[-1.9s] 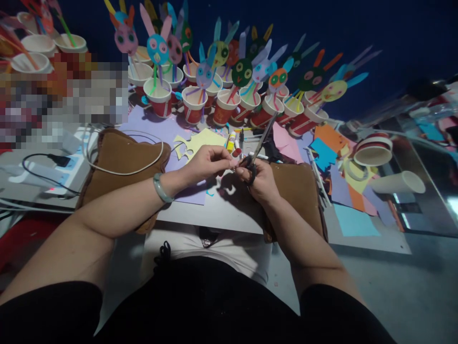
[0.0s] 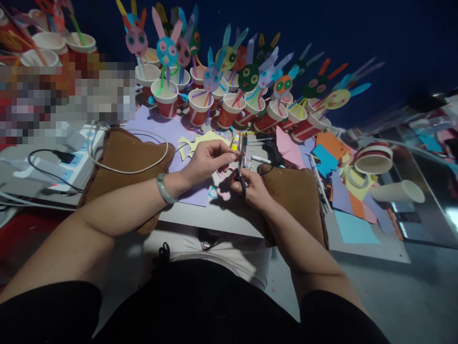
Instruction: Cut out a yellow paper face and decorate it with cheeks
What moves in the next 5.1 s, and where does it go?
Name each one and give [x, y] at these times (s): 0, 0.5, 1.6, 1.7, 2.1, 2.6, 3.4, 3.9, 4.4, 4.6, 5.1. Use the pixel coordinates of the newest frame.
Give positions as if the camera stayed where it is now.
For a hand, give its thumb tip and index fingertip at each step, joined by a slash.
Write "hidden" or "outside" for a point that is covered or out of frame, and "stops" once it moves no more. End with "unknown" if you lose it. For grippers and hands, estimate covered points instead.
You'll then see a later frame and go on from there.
black-handled scissors: [240, 165] [239, 165] [260, 159] [261, 157] [261, 156] [244, 163] [238, 165] stops
small pink paper piece: [238, 156] [237, 156] [239, 172] [239, 170] [240, 166] [238, 159] [235, 154] stops
left hand: [241, 155]/[230, 158] [239, 155]/[229, 158] [241, 174]/[232, 175] [241, 174]/[232, 174] [242, 167]/[236, 172] [241, 160]/[233, 162] [233, 154]/[229, 156] stops
right hand: [224, 185]/[234, 185] [224, 185]/[234, 184] [234, 174]/[241, 173] [234, 174]/[241, 173] [235, 171]/[240, 173] [232, 183]/[240, 181] [227, 186]/[235, 184] stops

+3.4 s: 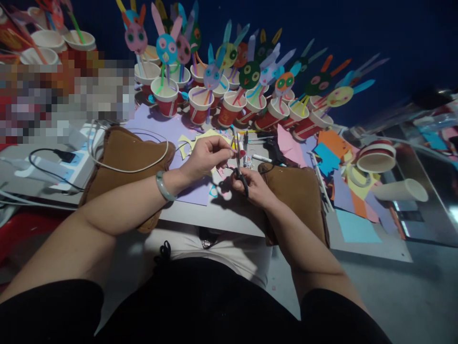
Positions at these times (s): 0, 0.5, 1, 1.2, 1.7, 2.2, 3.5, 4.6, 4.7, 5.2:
black-handled scissors: [238, 164] [238, 165] [237, 164] [237, 164] [237, 164] [259, 153] [276, 150] stops
small pink paper piece: [235, 153] [235, 153] [235, 153] [235, 153] [234, 153] [231, 151] [227, 199] stops
left hand: [233, 153]/[229, 155] [234, 153]/[228, 154] [233, 152]/[228, 154] [232, 152]/[228, 154] [232, 152]/[227, 154] [231, 148]/[230, 154] [204, 194]/[200, 194] [210, 200]/[210, 195] [210, 201]/[210, 197] [223, 195]/[220, 189]
right hand: [228, 185]/[235, 184] [227, 185]/[235, 185] [226, 185]/[235, 184] [226, 185]/[235, 184] [226, 184]/[237, 184] [250, 162]/[245, 176] [271, 152]/[257, 163] [265, 153]/[255, 164] stops

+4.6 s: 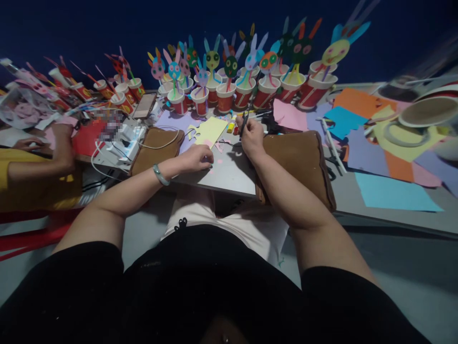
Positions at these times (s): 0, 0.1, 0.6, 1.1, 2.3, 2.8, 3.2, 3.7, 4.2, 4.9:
black-handled scissors: [248, 115] [247, 115] [248, 115] [248, 113] [236, 122] [240, 119] [246, 114] [254, 108] [242, 117] [239, 120]
small pink paper piece: [220, 161] [220, 161] [220, 161] hidden [229, 134] [225, 129] [224, 125] [222, 120] [229, 130] [229, 130]
left hand: [208, 165]/[210, 164] [209, 166]/[210, 165] [219, 161]/[219, 159] [221, 163]/[221, 162] [229, 136]/[229, 133] [227, 132]/[228, 127] [201, 93]/[196, 94] [225, 121]/[227, 115] [229, 132]/[229, 134] [229, 134]/[228, 135]
right hand: [236, 116]/[241, 131] [236, 116]/[241, 132] [237, 116]/[240, 131] [237, 116]/[240, 132] [224, 134]/[233, 137] [229, 129]/[237, 134] unknown

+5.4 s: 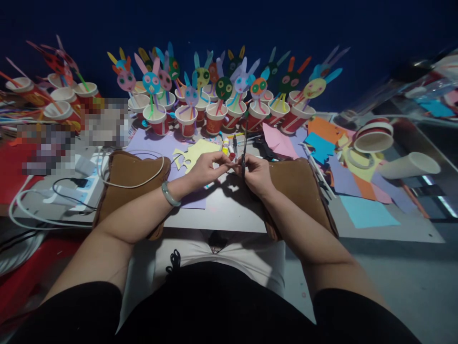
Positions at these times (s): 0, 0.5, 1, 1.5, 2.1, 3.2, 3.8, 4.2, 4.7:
black-handled scissors: [244, 153] [247, 153] [250, 152] [239, 158] [231, 160] stops
small pink paper piece: [233, 163] [234, 164] [235, 164] [226, 152] [223, 147] stops
left hand: [232, 166]/[231, 167] [237, 166]/[229, 168] [237, 165]/[229, 169] [229, 149]/[225, 154] [226, 147]/[222, 152] [226, 148]/[221, 153] [222, 144]/[223, 151] [225, 148]/[221, 151] [222, 143]/[221, 150]
right hand: [228, 168]/[238, 169] [229, 167]/[239, 169] [230, 165]/[240, 169] [228, 174]/[232, 173] [222, 179]/[227, 179] [222, 176]/[230, 181] stops

